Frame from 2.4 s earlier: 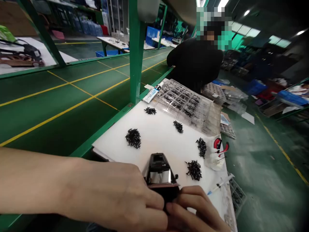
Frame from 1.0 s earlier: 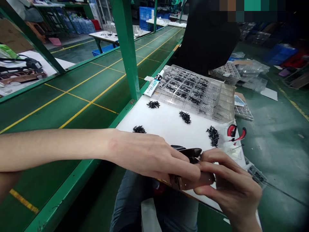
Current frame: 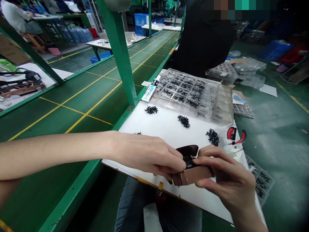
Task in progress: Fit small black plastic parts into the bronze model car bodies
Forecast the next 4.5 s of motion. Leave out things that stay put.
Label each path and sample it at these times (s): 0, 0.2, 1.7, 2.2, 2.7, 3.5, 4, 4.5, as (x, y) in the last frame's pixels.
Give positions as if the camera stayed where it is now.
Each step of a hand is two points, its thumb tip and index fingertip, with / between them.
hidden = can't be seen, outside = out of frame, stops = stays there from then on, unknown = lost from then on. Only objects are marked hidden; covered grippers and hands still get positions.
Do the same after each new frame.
bronze model car body: (189, 168) (188, 166) (164, 178) hidden hidden (169, 165) stops
small black plastic part: hidden hidden (147, 159) (147, 159) (159, 151) (196, 168) (188, 201) (186, 209)
left hand: (169, 178)/(162, 175) (169, 179)/(157, 166) (166, 206)/(169, 183) unknown

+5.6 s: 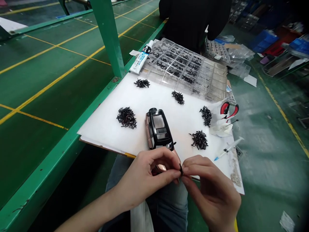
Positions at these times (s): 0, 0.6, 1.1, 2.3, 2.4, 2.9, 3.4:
small black plastic part: (181, 170) (184, 171) (184, 177) (183, 176) (183, 178) (187, 179) (181, 157)
left hand: (186, 176)/(180, 173) (185, 180)/(183, 176) (189, 187)/(186, 174) (192, 188)/(185, 173) (192, 187)/(187, 177) (187, 190)/(181, 163) (154, 165)/(159, 166)
right hand: (182, 175)/(182, 174) (185, 176)/(184, 175) (187, 177)/(187, 178) (187, 177)/(186, 180) (186, 177)/(186, 180) (191, 180)/(190, 182) (183, 155)/(183, 158)

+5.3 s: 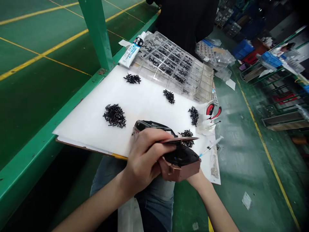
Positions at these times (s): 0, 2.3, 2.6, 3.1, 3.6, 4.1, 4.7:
bronze model car body: (171, 151) (171, 150) (169, 146) (166, 148) (168, 147) (164, 143) (164, 142)
small black plastic part: hidden hidden hidden (194, 184) (193, 185) (185, 174) (185, 173)
left hand: (170, 154)/(176, 149) (181, 170)/(181, 177) (184, 167)/(184, 174) (191, 172)/(188, 170) (187, 169)/(189, 169) (181, 160)/(182, 159) (184, 163)/(183, 160)

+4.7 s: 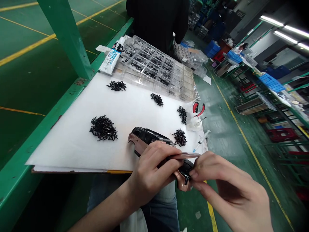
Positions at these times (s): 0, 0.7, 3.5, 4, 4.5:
bronze model car body: (162, 150) (158, 178) (140, 193) (136, 194) (144, 190)
left hand: (185, 168)/(183, 164) (149, 199)/(153, 200) outside outside outside
right hand: (193, 179)/(193, 185) (176, 219)/(161, 214) unknown

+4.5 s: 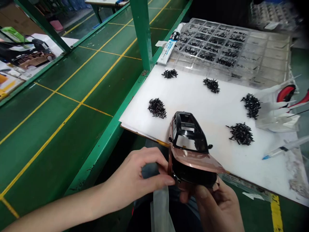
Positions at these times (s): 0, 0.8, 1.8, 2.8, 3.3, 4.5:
bronze model car body: (191, 150) (205, 135) (209, 128) (191, 125) (167, 113) (199, 118)
small black plastic part: hidden hidden hidden (171, 88) (171, 88) (240, 104)
left hand: (181, 180)/(171, 181) (190, 156)/(206, 163) (172, 90)/(172, 105) (182, 149)/(195, 134) (167, 109)/(170, 108) (205, 122)/(215, 111)

